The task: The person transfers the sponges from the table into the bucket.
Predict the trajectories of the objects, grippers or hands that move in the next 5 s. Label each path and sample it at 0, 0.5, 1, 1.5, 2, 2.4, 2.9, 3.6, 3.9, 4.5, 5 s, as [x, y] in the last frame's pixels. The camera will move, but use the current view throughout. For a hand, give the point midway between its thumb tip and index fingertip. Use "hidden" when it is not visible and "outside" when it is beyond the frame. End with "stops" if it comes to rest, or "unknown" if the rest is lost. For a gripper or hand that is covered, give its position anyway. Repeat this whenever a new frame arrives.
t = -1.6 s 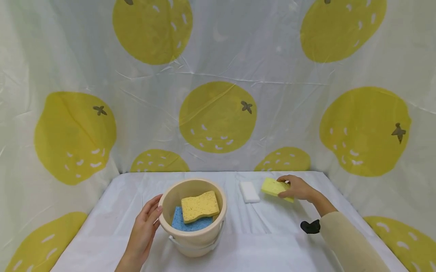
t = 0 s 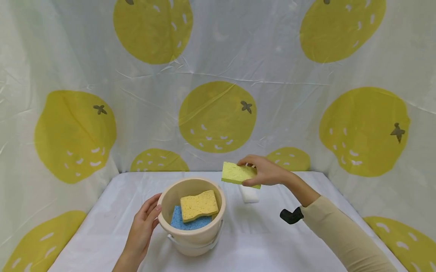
pale lemon-yellow rectangular sponge: [240, 175] [216, 181] [199, 191] [190, 201] [191, 221] stops
right hand: [244, 175] [220, 181] [203, 193] [194, 201] [196, 195] [206, 189] [223, 181] [243, 176] [247, 178] [252, 183] [251, 192]

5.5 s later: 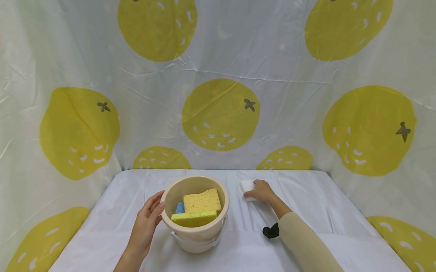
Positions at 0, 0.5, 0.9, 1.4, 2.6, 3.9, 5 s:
white sponge: [250, 190] [254, 187] [256, 184] [253, 179] [234, 169] [199, 185] [194, 198]
right hand: [254, 191] [258, 187] [260, 184] [257, 179] [237, 168] [202, 184] [210, 181]

